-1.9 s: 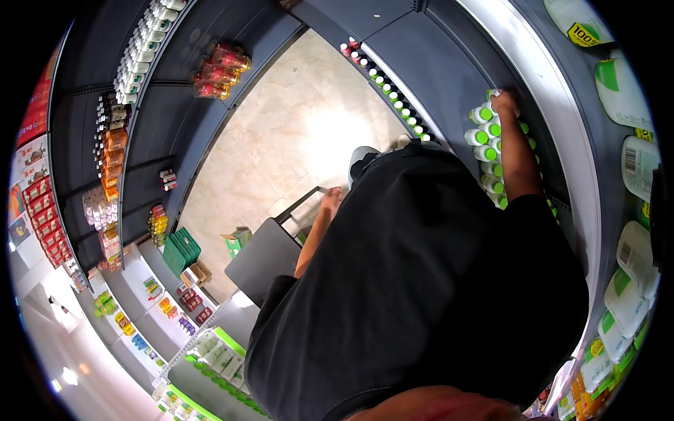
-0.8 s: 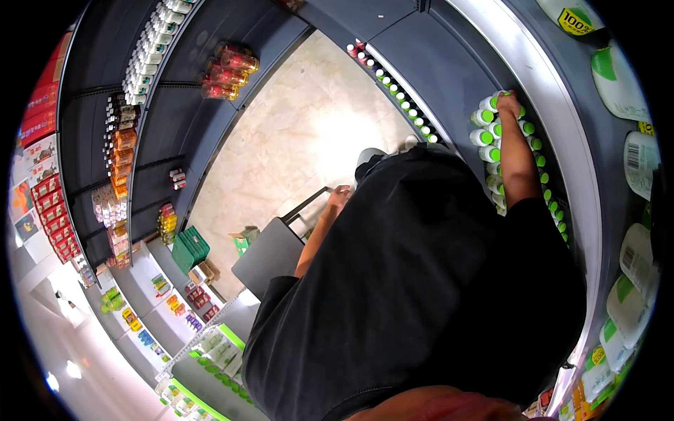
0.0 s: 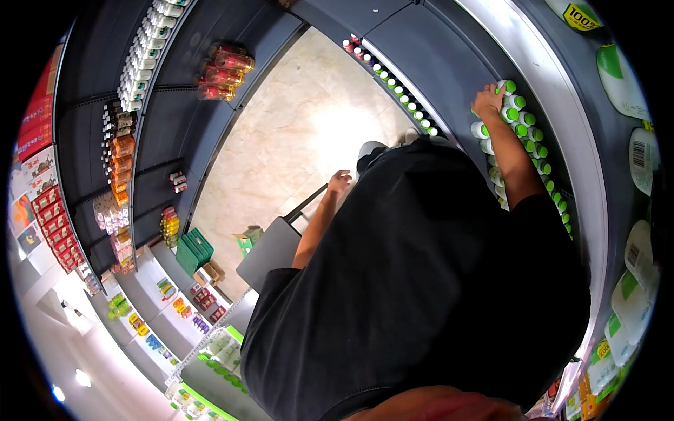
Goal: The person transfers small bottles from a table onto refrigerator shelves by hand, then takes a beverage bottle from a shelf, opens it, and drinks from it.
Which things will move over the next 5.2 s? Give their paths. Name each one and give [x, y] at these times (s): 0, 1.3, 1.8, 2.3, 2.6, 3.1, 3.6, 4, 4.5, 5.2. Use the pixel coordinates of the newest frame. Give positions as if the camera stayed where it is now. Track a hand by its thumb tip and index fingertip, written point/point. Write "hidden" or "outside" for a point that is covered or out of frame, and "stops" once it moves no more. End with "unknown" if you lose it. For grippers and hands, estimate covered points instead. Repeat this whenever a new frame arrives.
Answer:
left hand: [348, 176]/[351, 172] [336, 158]/[340, 153] [337, 139]/[340, 137] [388, 192]/[391, 190] [434, 254]/[436, 250] [449, 300]/[448, 297] [468, 308]/[467, 304] [432, 337]/[431, 334] [395, 366]/[392, 364] [367, 374]/[357, 377]
right hand: [477, 104]/[485, 96] [445, 161]/[447, 162] [406, 232]/[406, 233] [420, 272]/[422, 268] [396, 315]/[396, 312] [377, 318]/[376, 315] [390, 303]/[391, 298] [385, 308]/[386, 304] [388, 304]/[390, 300] [445, 316]/[448, 314]

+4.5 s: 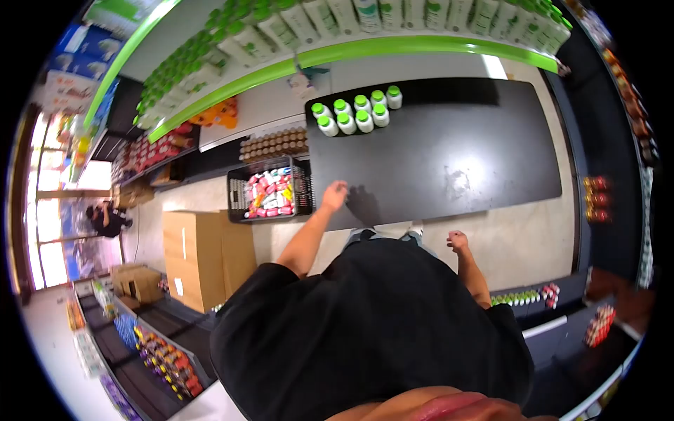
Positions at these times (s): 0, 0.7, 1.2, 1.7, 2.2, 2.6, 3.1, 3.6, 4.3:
small white bottle with green cap: [345, 123] [344, 126] [350, 177] [359, 195] [388, 219] [424, 248] [466, 303] [481, 322] [527, 342]
left hand: [345, 189]/[345, 183] [352, 139]/[353, 119] [349, 197]/[358, 183] [351, 215]/[362, 207] [373, 229]/[388, 231] [414, 257]/[418, 258] [462, 302]/[460, 308] [484, 315]/[479, 322] [524, 338]/[526, 342]
right hand: [448, 232]/[447, 233] [401, 288]/[399, 291] [407, 220]/[410, 217] [355, 208]/[366, 200] [384, 229]/[397, 220] [425, 253]/[431, 251] [471, 306]/[469, 309] [488, 321]/[481, 325] [530, 343]/[525, 349]

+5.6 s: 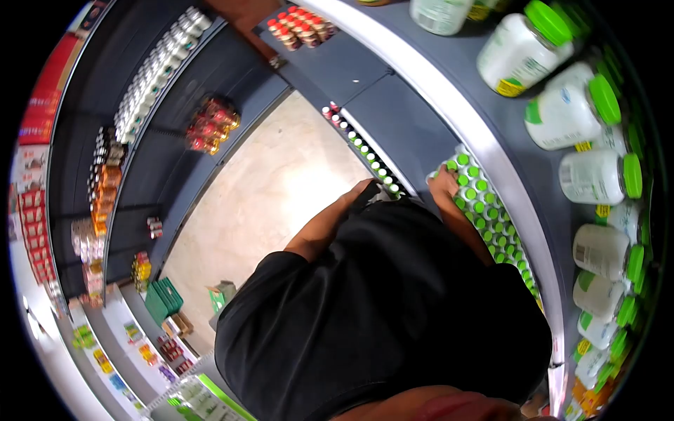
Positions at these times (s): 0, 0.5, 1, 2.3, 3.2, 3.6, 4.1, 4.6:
small white bottle with green cap: [434, 178] [419, 185] hidden hidden hidden hidden hidden hidden
left hand: [380, 189]/[384, 183] [285, 260]/[287, 258] [328, 280]/[329, 278] [417, 283]/[416, 280] [428, 321]/[427, 317] [429, 360]/[428, 357] [390, 386]/[395, 386] [367, 398]/[368, 400]
right hand: [432, 178]/[445, 168] [374, 198]/[374, 191] [308, 201]/[308, 197] [330, 298]/[330, 296] [334, 384]/[331, 387] [345, 374]/[345, 368] [343, 374]/[343, 367] [337, 376]/[339, 369]

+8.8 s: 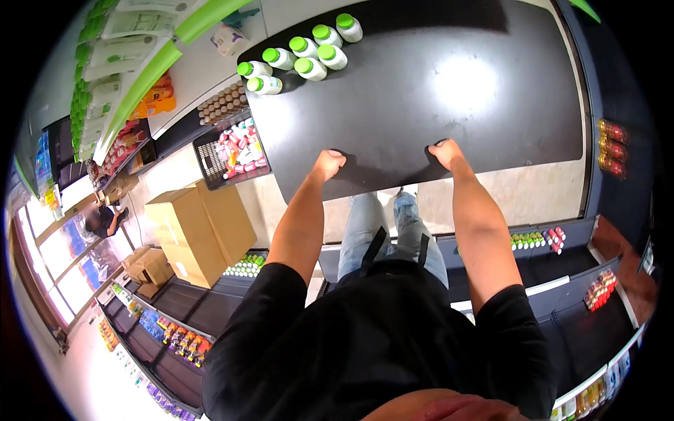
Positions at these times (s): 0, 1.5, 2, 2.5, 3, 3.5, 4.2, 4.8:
small white bottle with green cap: [311, 69] [346, 153] [358, 199] [428, 253] [454, 286] [505, 286] [545, 330] [538, 341]
left hand: [344, 161]/[339, 164] [345, 170]/[346, 145] [352, 208]/[361, 193] [415, 255]/[428, 245] [447, 285]/[455, 279] [507, 285]/[505, 281] [540, 325]/[542, 322] [537, 338]/[532, 335]
right hand: [432, 147]/[438, 153] [363, 189]/[372, 175] [349, 213]/[367, 201] [429, 271]/[435, 267] [455, 294]/[454, 291] [504, 289]/[500, 288] [544, 328]/[542, 333] [535, 337]/[532, 341]

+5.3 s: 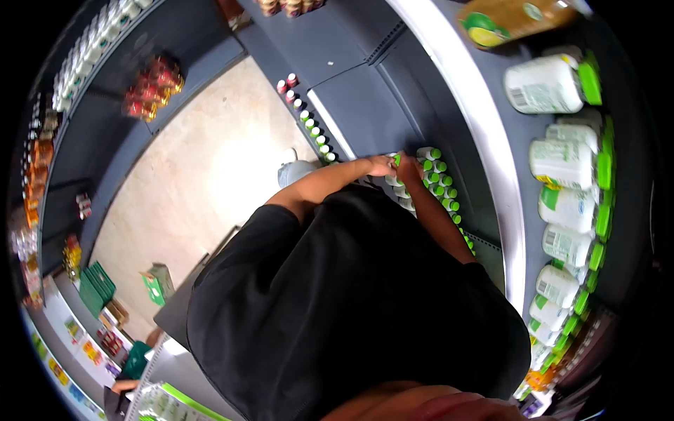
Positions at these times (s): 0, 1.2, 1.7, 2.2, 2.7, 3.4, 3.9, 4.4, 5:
small white bottle with green cap: [396, 160] [418, 143] [420, 140] [423, 143] [423, 143] [423, 143] [423, 143] [423, 143] hidden
left hand: [395, 175]/[394, 166] [390, 157]/[390, 150] [327, 172]/[330, 167] [230, 218]/[232, 219] [214, 219]/[213, 215] [280, 237]/[283, 236] [289, 241]/[289, 237] [326, 211]/[325, 208] [338, 268]/[336, 266]
right hand: [393, 162]/[401, 156] [414, 145]/[422, 137] [420, 140]/[429, 134] [338, 139]/[339, 134] [222, 138]/[225, 136] [166, 208]/[166, 208] [189, 210]/[191, 206] [235, 270]/[236, 268] outside

